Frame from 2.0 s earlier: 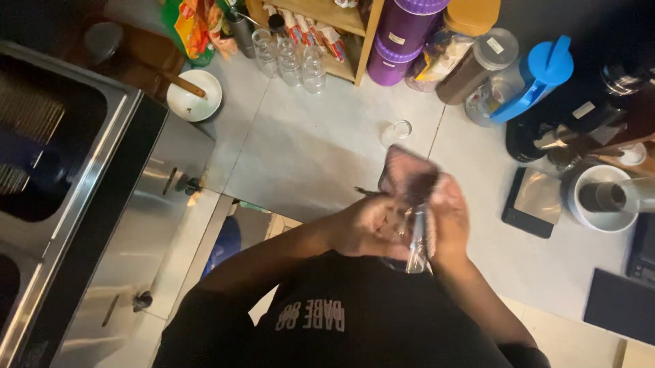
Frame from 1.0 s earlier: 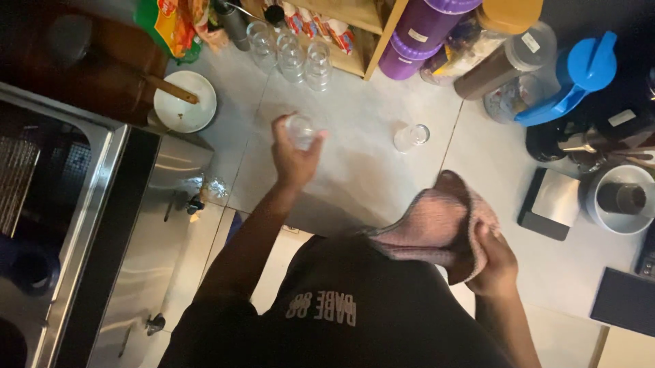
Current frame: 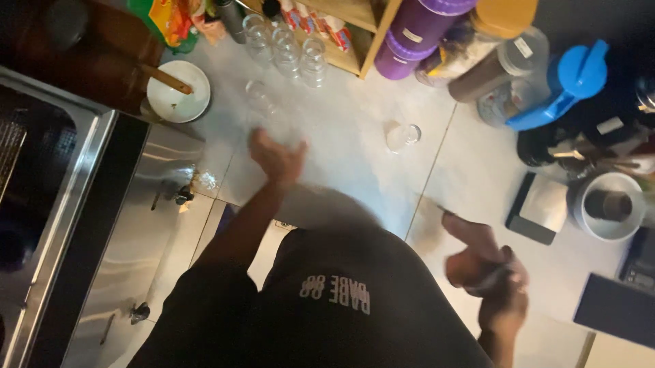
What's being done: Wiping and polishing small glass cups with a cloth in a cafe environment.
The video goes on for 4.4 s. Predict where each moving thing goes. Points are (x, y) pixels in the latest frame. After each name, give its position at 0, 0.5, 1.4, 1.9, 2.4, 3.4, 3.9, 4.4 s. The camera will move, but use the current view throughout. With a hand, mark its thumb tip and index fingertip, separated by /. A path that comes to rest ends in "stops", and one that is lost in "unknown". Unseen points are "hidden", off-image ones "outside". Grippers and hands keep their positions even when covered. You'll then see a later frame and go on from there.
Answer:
pink textured cloth: (481, 256) (495, 269) (534, 306) outside outside outside outside (355, 367)
small clear glass cup: (403, 136) (405, 142) (520, 324) outside outside hidden hidden hidden
left hand: (302, 138)/(266, 126) (409, 156)/(391, 119) (465, 304)/(460, 273) outside outside outside outside outside

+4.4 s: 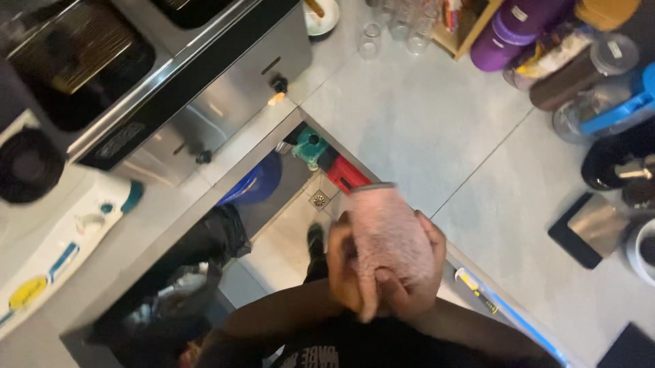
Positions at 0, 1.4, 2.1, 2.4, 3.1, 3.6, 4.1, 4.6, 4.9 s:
pink textured cloth: (387, 237) (348, 277) outside outside outside outside outside outside outside
left hand: (376, 269)/(379, 238) (330, 290)/(376, 266) outside outside outside outside outside outside outside
right hand: (393, 272)/(419, 223) (320, 319)/(373, 289) outside outside outside outside outside outside outside

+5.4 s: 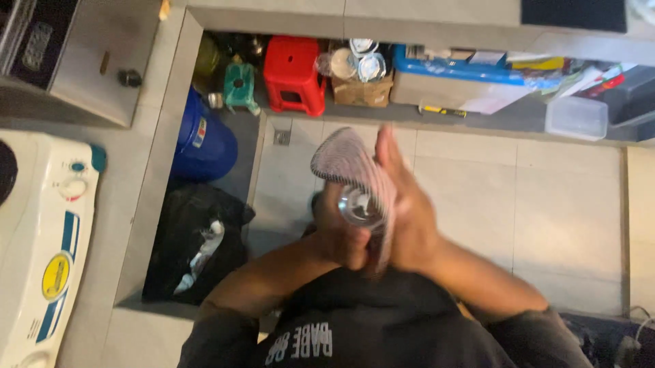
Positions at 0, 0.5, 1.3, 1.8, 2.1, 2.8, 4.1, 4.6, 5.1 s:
pink textured cloth: (360, 179) (343, 201) (348, 207) (343, 209) (346, 190) (257, 113) (206, 114) (300, 143) (345, 168)
left hand: (373, 227)/(370, 168) (328, 187)/(361, 167) (331, 183)/(366, 173) (341, 182)/(371, 163) (328, 167)/(358, 153) (272, 105)/(294, 85) (243, 135)/(268, 101) (331, 134)/(355, 111) (355, 171)/(374, 152)
right hand: (391, 205)/(390, 146) (353, 219)/(362, 158) (355, 219)/(358, 162) (349, 218)/(349, 167) (352, 205)/(349, 164) (274, 169)/(268, 121) (221, 143)/(216, 80) (309, 152)/(311, 88) (363, 192)/(364, 135)

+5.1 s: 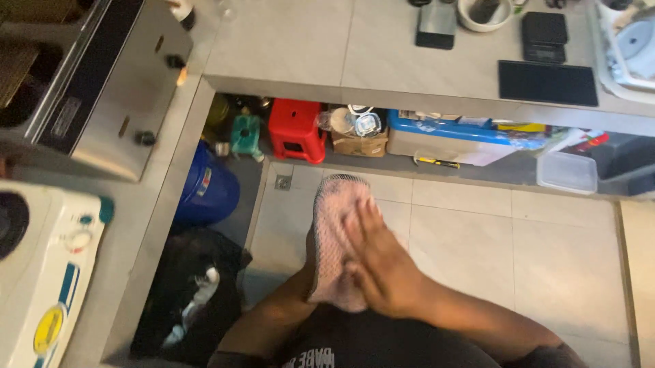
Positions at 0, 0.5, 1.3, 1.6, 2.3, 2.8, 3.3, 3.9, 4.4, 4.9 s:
pink textured cloth: (337, 240) (326, 287) (357, 247) (378, 248) (335, 187) (328, 141) (346, 84) (356, 24) (365, 22) (366, 39)
small clear glass cup: hidden hidden (334, 260) (347, 249) (314, 184) (303, 122) (331, 49) (337, 15) outside outside
left hand: (349, 234)/(369, 214) (323, 277)/(346, 243) (349, 274)/(332, 217) (376, 269)/(339, 216) (311, 175)/(317, 171) (289, 113)/(297, 117) (326, 50)/(322, 41) (330, 4)/(330, 8) outside outside
right hand: (353, 262)/(355, 211) (346, 304)/(339, 250) (362, 269)/(359, 219) (397, 247)/(378, 216) (334, 193)/(340, 170) (320, 140)/(326, 127) (337, 91)/(337, 76) (345, 36)/(342, 21) (355, 37)/(348, 27) (348, 48)/(347, 44)

